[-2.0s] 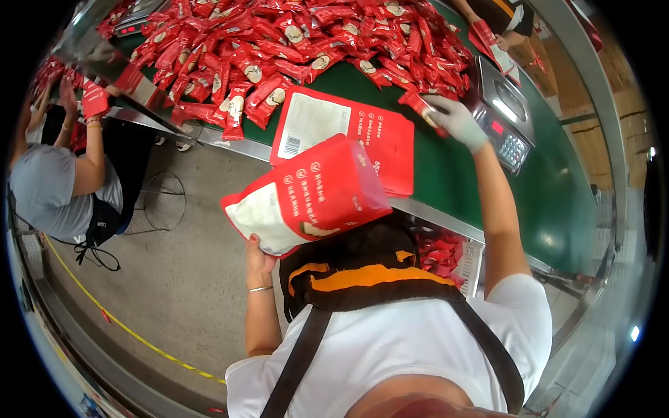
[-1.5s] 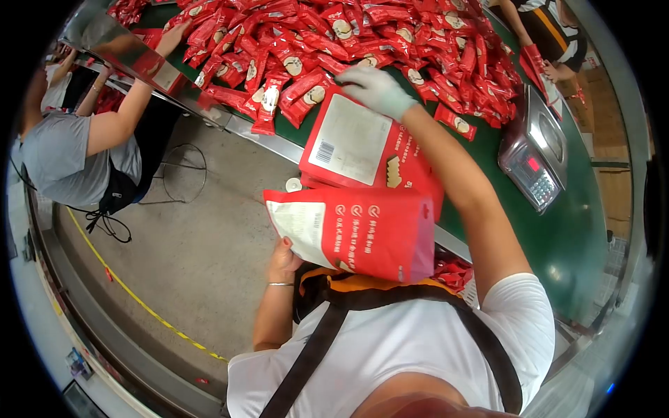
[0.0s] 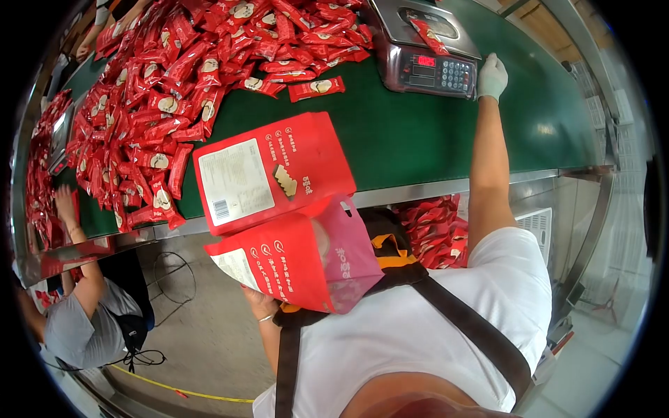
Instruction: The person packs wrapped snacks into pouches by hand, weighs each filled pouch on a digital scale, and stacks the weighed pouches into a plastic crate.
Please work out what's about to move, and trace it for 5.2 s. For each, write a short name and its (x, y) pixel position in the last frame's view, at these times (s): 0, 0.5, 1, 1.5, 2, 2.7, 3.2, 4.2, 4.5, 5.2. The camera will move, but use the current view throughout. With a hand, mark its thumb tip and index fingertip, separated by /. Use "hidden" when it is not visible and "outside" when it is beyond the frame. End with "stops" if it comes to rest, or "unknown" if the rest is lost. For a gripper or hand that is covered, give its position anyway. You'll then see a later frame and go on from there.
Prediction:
red pouch with white label: hidden (305, 251) (291, 251) (308, 245) hidden hidden hidden (318, 178) (325, 197) (427, 32)
red wrapped snack: (429, 37) (361, 36) (316, 88) stops
red wrapped snack: hidden hidden hidden (293, 2) outside (426, 23) (431, 24) hidden hidden hidden
red wrapped snack: hidden hidden hidden hidden hidden (451, 14) (304, 73) hidden hidden hidden
right hand: (492, 51)/(486, 54) (369, 42)/(365, 26) (256, 9)/(247, 5) (289, 13)/outside (187, 7)/(197, 1) (436, 17)/(447, 13) (309, 75)/(311, 49) (373, 151)/(356, 138) (393, 193)/(371, 176) (472, 54)/(463, 48)

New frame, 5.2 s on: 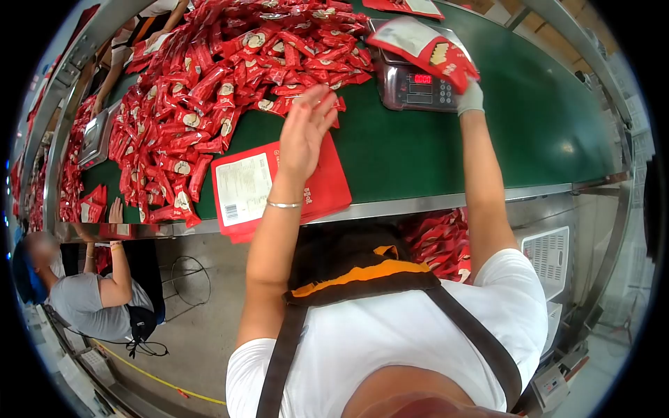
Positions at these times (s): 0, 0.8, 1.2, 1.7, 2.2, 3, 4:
red pouch with white label: (423, 50) (448, 57) (465, 69) (533, 251) (462, 260) hidden hidden
red wrapped snack: (313, 123) (313, 123) (313, 123) (313, 123) (307, 122) (297, 121) hidden
red wrapped snack: (321, 109) (321, 109) (321, 109) hidden hidden (302, 109) hidden
left hand: (301, 103)/(315, 87) (312, 191)/(302, 175) (310, 186)/(302, 174) (311, 186)/(305, 174) (312, 185)/(307, 170) (318, 171)/(304, 165) (330, 171)/(327, 165)
right hand: (466, 67)/(459, 63) (471, 139)/(460, 137) (454, 52)/(449, 58) (548, 248)/(553, 240) (453, 270)/(455, 266) (312, 118)/(295, 108) (317, 177)/(308, 173)

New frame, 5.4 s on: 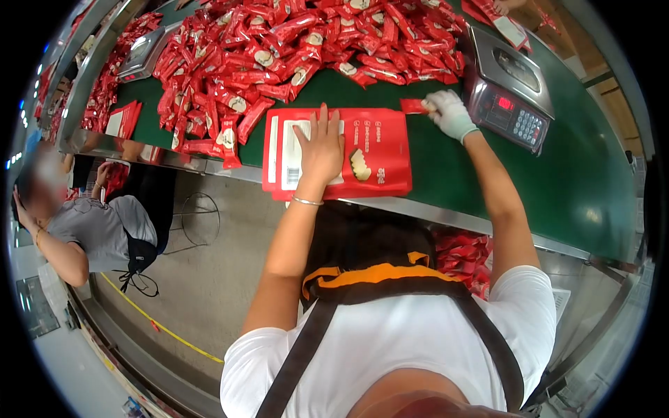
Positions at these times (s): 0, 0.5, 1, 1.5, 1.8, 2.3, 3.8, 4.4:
pair of red wrapped snacks: hidden hidden hidden (399, 22) (384, 16) (443, 125) hidden hidden
right hand: (433, 110)/(427, 96) (430, 78)/(431, 50) (404, 160)/(396, 140) (403, 44)/(408, 29) (382, 27)/(400, 5) (444, 127)/(449, 105) (407, 118)/(402, 111) (430, 86)/(429, 70)

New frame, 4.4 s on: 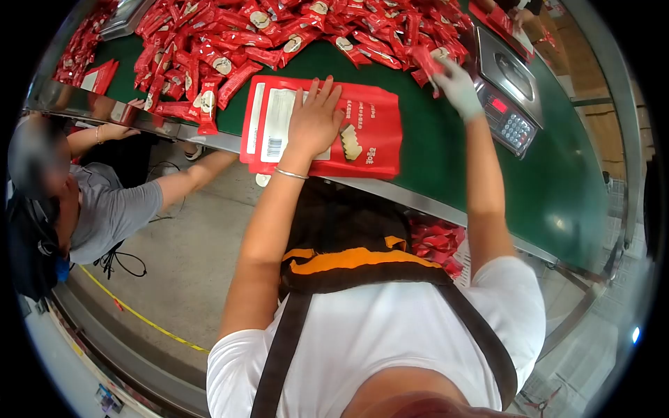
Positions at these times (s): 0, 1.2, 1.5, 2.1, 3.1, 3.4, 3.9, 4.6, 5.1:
red pouch with white label: (329, 127) (326, 126) (325, 122) (326, 125) (523, 92) (526, 101) (526, 101) (522, 305) (435, 280)
left hand: (341, 108)/(338, 84) (345, 115)/(339, 83) (354, 117)/(345, 81) (366, 93)/(360, 93) (384, 159)/(386, 136) (384, 161)/(382, 138) (384, 160)/(384, 138) (384, 159)/(385, 139) (374, 146)/(376, 128)
right hand: (431, 74)/(432, 59) (367, 124)/(358, 114) (343, 111)/(336, 98) (347, 112)/(345, 93) (532, 105)/(524, 107) (520, 176)/(509, 165) (517, 170)/(504, 162) (529, 314)/(531, 310) (422, 291)/(425, 291)

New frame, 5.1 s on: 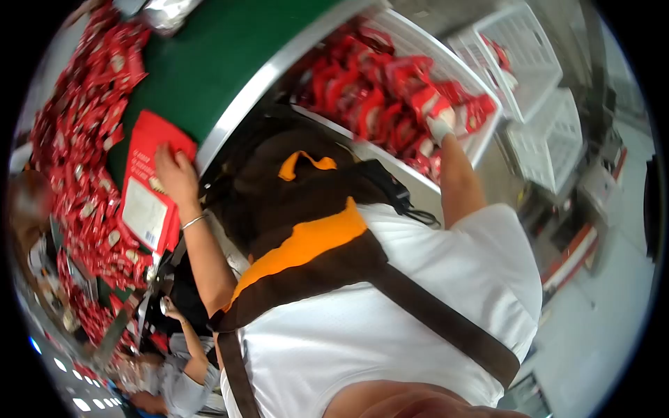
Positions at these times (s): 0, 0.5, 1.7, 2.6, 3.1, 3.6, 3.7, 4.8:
red pouch with white label: (155, 183) (155, 183) (153, 187) (146, 197) (176, 164) (164, 168) stops
pair of red wrapped snacks: hidden (104, 97) (151, 73) (149, 160) hidden hidden hidden hidden
red wrapped snack: hidden hidden (145, 101) (145, 101) (145, 101) (145, 101) (145, 101) (167, 115)
red wrapped snack: hidden hidden hidden (166, 48) (166, 48) (166, 48) (166, 48) (176, 97)
left hand: (183, 143)/(172, 135) (185, 157)/(169, 148) (169, 155)/(163, 155) (152, 162)/(157, 157) (139, 151)/(137, 147) (138, 176)/(122, 170) (141, 173)/(124, 168) (141, 170)/(126, 167)
right hand: (435, 128)/(439, 124) (151, 103)/(148, 93) (174, 74)/(152, 64) (169, 142)/(148, 140) (168, 150)/(158, 149) (169, 147)/(161, 144) (170, 147)/(162, 143) (191, 96)/(164, 91)

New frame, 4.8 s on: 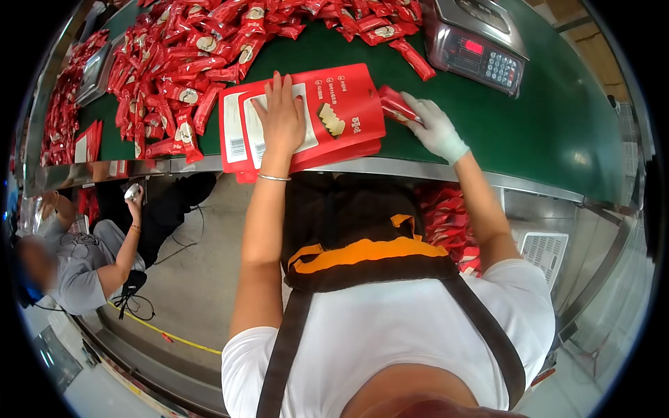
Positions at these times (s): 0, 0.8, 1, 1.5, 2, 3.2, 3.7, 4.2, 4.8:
red wrapped snack: (414, 59) (388, 66) (378, 32) (403, 83) (382, 88) hidden hidden hidden hidden
red wrapped snack: (385, 33) (385, 33) (382, 25) (407, 78) (385, 86) hidden hidden hidden hidden
bunch of red wrapped snacks: hidden hidden hidden hidden hidden (373, 17) (358, 22) (401, 103) hidden
left hand: (299, 97)/(287, 74) (311, 99)/(301, 76) (311, 99)/(301, 77) (305, 94)/(294, 72) (305, 97)/(294, 74) (314, 103)/(303, 73) (314, 101)/(307, 76) (314, 100)/(306, 76) (330, 104)/(314, 74)
right hand: (407, 116)/(401, 87) (400, 74)/(394, 57) (395, 39)/(377, 22) (413, 97)/(406, 69) (385, 95)/(371, 83) (333, 110)/(322, 101) (374, 24)/(364, 11) (406, 110)/(407, 102) (331, 110)/(322, 99)

